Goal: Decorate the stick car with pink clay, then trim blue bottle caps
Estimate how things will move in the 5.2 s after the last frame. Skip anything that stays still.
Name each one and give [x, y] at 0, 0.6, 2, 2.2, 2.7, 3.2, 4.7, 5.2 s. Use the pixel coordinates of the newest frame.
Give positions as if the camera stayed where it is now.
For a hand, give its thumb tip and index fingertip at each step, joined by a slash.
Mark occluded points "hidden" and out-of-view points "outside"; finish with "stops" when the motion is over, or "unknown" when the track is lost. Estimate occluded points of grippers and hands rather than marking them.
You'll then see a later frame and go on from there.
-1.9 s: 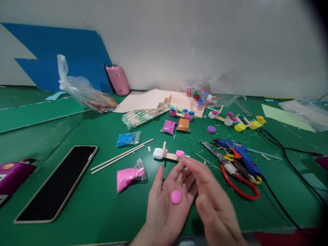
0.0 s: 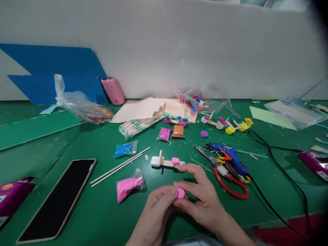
small pink clay piece: [180, 193] [183, 188] [181, 193] [181, 194] [179, 190] [176, 190] [160, 172] [171, 179]
wooden stick car with white and pink clay: [168, 163] [168, 163] [168, 163] [168, 163] [168, 163] [168, 163] [170, 161] [173, 155]
left hand: [181, 188]/[185, 197] [182, 182]/[185, 186] [183, 191]/[184, 199] [182, 191]/[182, 201] [177, 188]/[182, 198] [181, 189]/[182, 194] [162, 171]/[163, 173] [172, 179]/[173, 179]
right hand: [177, 201]/[174, 187] [180, 194]/[176, 182] [179, 198]/[174, 186] [179, 196]/[174, 188] [180, 196]/[176, 184] [179, 197]/[176, 185] [187, 160]/[179, 147] [186, 148]/[175, 138]

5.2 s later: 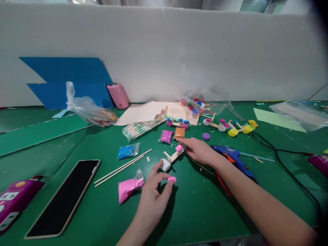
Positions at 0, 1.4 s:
right hand: [187, 150]/[177, 140] [235, 162]/[237, 154]

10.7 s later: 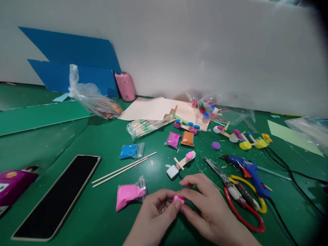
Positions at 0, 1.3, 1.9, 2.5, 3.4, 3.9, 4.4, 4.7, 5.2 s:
small pink clay piece: [179, 200] [171, 173] [174, 168] [176, 167] [177, 168] stops
left hand: [184, 200]/[184, 199] [171, 174]/[172, 180] [174, 172]/[176, 174] [175, 170]/[177, 171] [176, 176]/[177, 167] [176, 178]/[177, 170] [177, 174]/[178, 168] stops
right hand: [186, 204]/[178, 197] [203, 165]/[203, 152] [198, 164]/[199, 151] [197, 165]/[197, 152] [195, 165]/[196, 149] [189, 175]/[187, 162] [183, 175]/[179, 166] stops

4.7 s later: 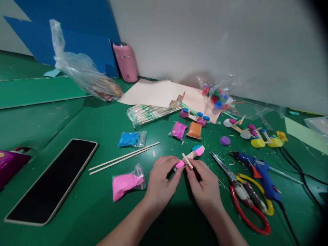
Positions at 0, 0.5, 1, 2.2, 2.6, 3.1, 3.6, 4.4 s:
left hand: [182, 168]/[185, 163] [182, 169]/[186, 163] [177, 175]/[181, 164] [177, 177]/[184, 167] [178, 175]/[180, 162] [177, 175]/[185, 164] [177, 175]/[185, 166] [175, 169]/[176, 156]

